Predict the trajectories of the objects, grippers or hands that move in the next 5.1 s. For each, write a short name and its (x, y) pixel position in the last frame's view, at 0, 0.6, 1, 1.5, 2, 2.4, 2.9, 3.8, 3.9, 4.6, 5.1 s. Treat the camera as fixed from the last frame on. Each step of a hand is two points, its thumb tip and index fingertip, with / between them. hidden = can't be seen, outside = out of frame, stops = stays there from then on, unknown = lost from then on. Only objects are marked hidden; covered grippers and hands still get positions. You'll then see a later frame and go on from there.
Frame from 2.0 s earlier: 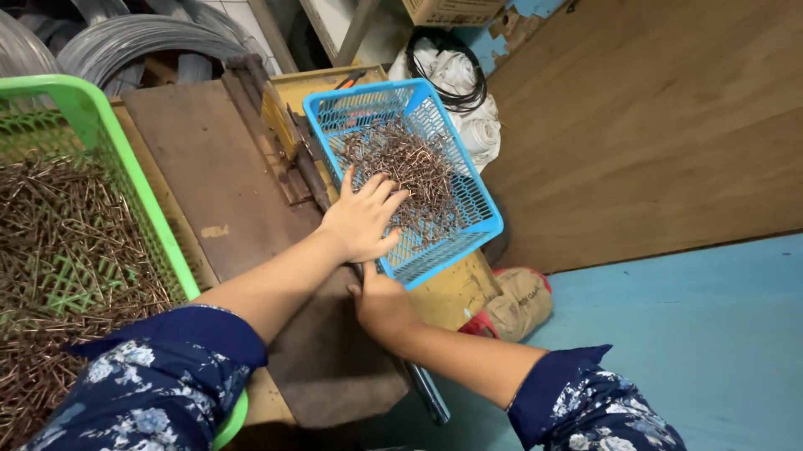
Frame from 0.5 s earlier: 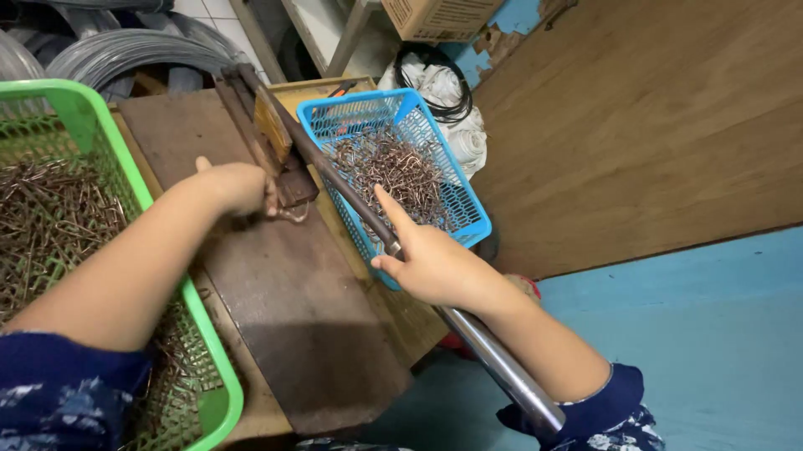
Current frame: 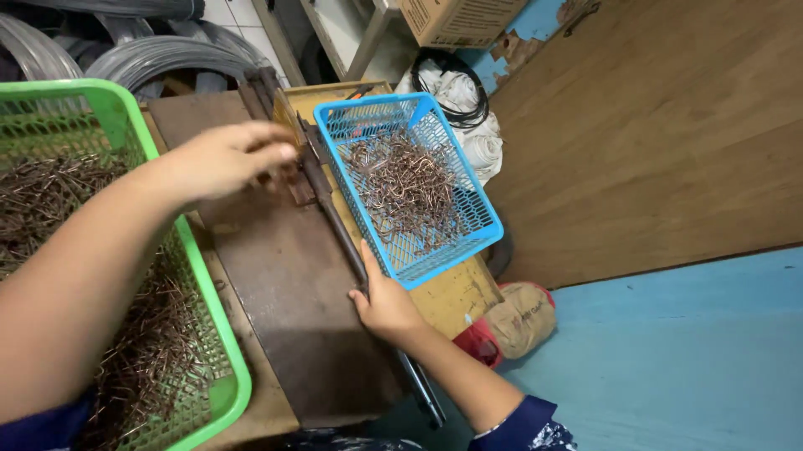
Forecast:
long metal press lever: (348, 248) (355, 254) (356, 242) (355, 242) (356, 240) (355, 239) (355, 238) (356, 240) (355, 241) (356, 242) (373, 221)
U-shaped copper wire piece: hidden hidden hidden hidden hidden hidden hidden hidden hidden (205, 203) (244, 178)
left hand: (293, 143)/(293, 137) (178, 275)/(138, 238) (181, 303)/(131, 255) (145, 305)/(144, 298) (130, 303)/(145, 296) (129, 274)/(130, 269) (89, 268)/(75, 230) (124, 255)/(126, 242) (122, 257)/(125, 242) (201, 223)/(205, 215) (250, 179)/(250, 174)
right hand: (353, 295)/(364, 243) (353, 291)/(365, 245) (359, 282)/(368, 239) (358, 283)/(365, 241) (357, 282)/(365, 241) (357, 281)/(367, 241) (356, 282)/(366, 241) (358, 282)/(366, 242) (356, 282)/(366, 242) (363, 290)/(365, 235) (377, 265)/(371, 207)

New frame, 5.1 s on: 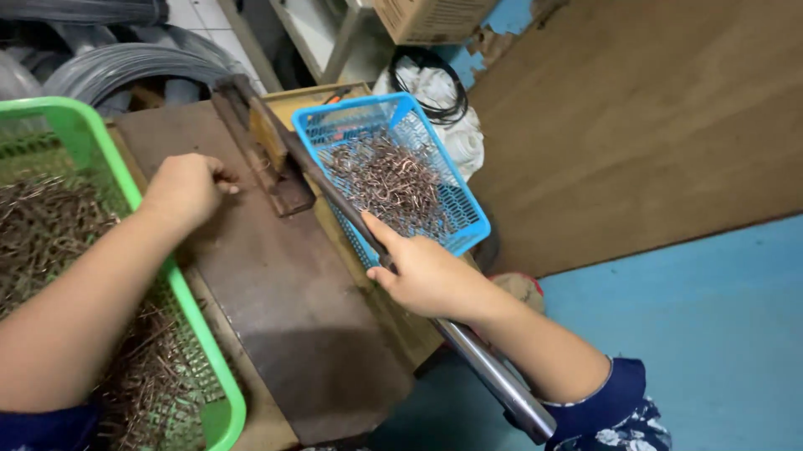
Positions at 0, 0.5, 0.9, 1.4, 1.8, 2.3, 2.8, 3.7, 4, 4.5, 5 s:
long metal press lever: (364, 229) (364, 230) (364, 234) (364, 236) (346, 251) (341, 257) (346, 260) (340, 262) (339, 260) (333, 255) (353, 235)
U-shaped copper wire piece: (225, 192) (252, 171) (251, 170) (273, 165) (285, 160) (287, 157) (287, 157) (287, 157) (287, 157) (274, 164) (263, 170)
left hand: (231, 189)/(230, 184) (229, 185)/(229, 176) (228, 184)/(226, 175) (254, 176)/(251, 166) (263, 174)/(258, 166) (289, 176)/(277, 145) (388, 238)/(381, 203) (380, 245)/(385, 211) (382, 246)/(384, 210) (251, 176)/(235, 146) (245, 175)/(246, 170)
right hand: (371, 275)/(360, 215) (372, 275)/(363, 214) (371, 278)/(365, 215) (371, 283)/(366, 221) (355, 301)/(354, 244) (350, 302)/(349, 251) (348, 309)/(355, 266) (356, 300)/(359, 278) (348, 302)/(356, 279) (346, 306)/(343, 252) (372, 288)/(358, 219)

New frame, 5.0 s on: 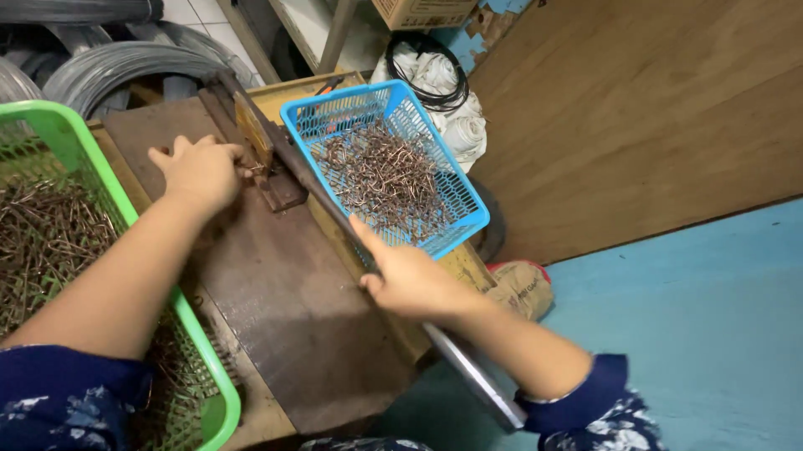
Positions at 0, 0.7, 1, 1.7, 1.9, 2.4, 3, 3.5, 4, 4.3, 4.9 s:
long metal press lever: (348, 229) (341, 252) (339, 256) (338, 259) (341, 256) (347, 244) stops
left hand: (242, 173)/(242, 169) (168, 238)/(174, 234) (245, 189)/(239, 140) (173, 279)/(172, 271) (169, 279)/(166, 270) (149, 281)/(69, 236) (150, 302)/(126, 284) (155, 306)/(149, 288) (134, 300)/(148, 297) (81, 262)/(89, 257) (102, 266)/(106, 257)
right hand: (368, 281)/(352, 213) (354, 300)/(348, 238) (353, 302)/(349, 247) (349, 302)/(347, 248) (351, 300)/(349, 245) (355, 289)/(356, 236) (351, 290)/(353, 238) stops

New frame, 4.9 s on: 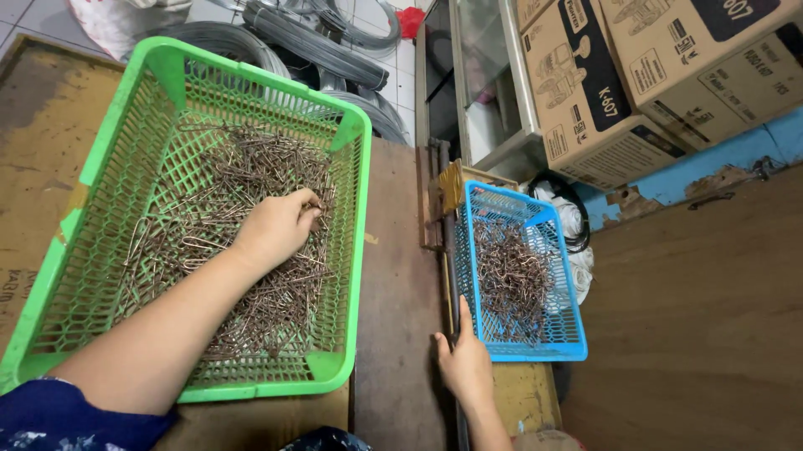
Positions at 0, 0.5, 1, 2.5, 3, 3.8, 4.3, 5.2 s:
long metal press lever: (454, 297) (453, 296) (455, 297) (457, 301) (455, 301) (456, 300) (469, 303) (499, 309)
U-shaped copper wire piece: hidden hidden hidden (311, 224) (311, 227) (322, 220) (416, 222) (447, 217)
left hand: (315, 212)/(317, 208) (312, 223)/(310, 204) (296, 230)/(293, 232) (305, 241)/(300, 241) (307, 242)/(302, 246) (305, 235)/(304, 233) (379, 233)/(378, 235) (417, 217)/(417, 216)
right hand: (439, 336)/(464, 297) (439, 336)/(464, 296) (439, 337)/(466, 297) (442, 338)/(468, 299) (441, 338)/(467, 298) (439, 338)/(466, 299) (456, 347)/(473, 298) (488, 349)/(500, 294)

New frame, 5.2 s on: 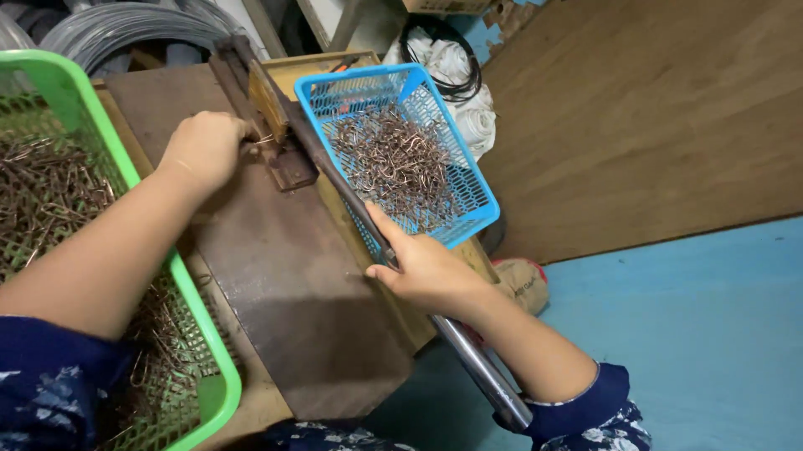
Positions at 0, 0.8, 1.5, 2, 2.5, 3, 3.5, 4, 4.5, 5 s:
long metal press lever: (370, 225) (349, 234) (345, 228) (344, 232) (346, 236) (346, 234) (340, 236) (386, 205) (373, 221) (342, 239)
U-shaped copper wire piece: (261, 143) (295, 131) (295, 131) (295, 131) (295, 131) (295, 131) (283, 139) (286, 148) (290, 203) hidden
left hand: (249, 148)/(252, 146) (263, 155)/(242, 102) (401, 211)/(392, 173) (396, 213)/(395, 178) (393, 210)/(391, 180) (384, 211)/(382, 178) (248, 141)/(252, 146) (265, 157)/(264, 161) (266, 211)/(254, 211) (283, 148)/(281, 102)
right hand: (373, 275)/(367, 206) (356, 280)/(356, 221) (354, 279)/(361, 242) (354, 277)/(362, 249) (358, 276)/(363, 249) (347, 275)/(356, 240) (349, 282)/(352, 232) (379, 238)/(376, 174) (373, 264)/(370, 198) (344, 284)/(353, 234)

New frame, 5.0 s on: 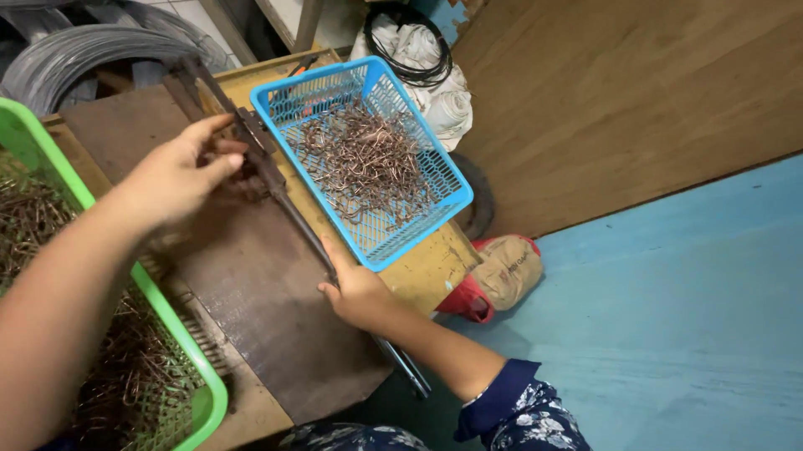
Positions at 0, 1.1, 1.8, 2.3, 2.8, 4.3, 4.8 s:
long metal press lever: (314, 242) (327, 237) (328, 227) (326, 230) (325, 234) stops
left hand: (237, 161)/(230, 116) (206, 269)/(208, 263) (135, 286)/(40, 256) (124, 306)/(75, 290) (113, 293)/(64, 277) (122, 272)/(124, 259) (104, 269)/(100, 257)
right hand: (321, 285)/(325, 236) (329, 277)/(335, 229) (335, 270)/(340, 227) (332, 273)/(335, 230) stops

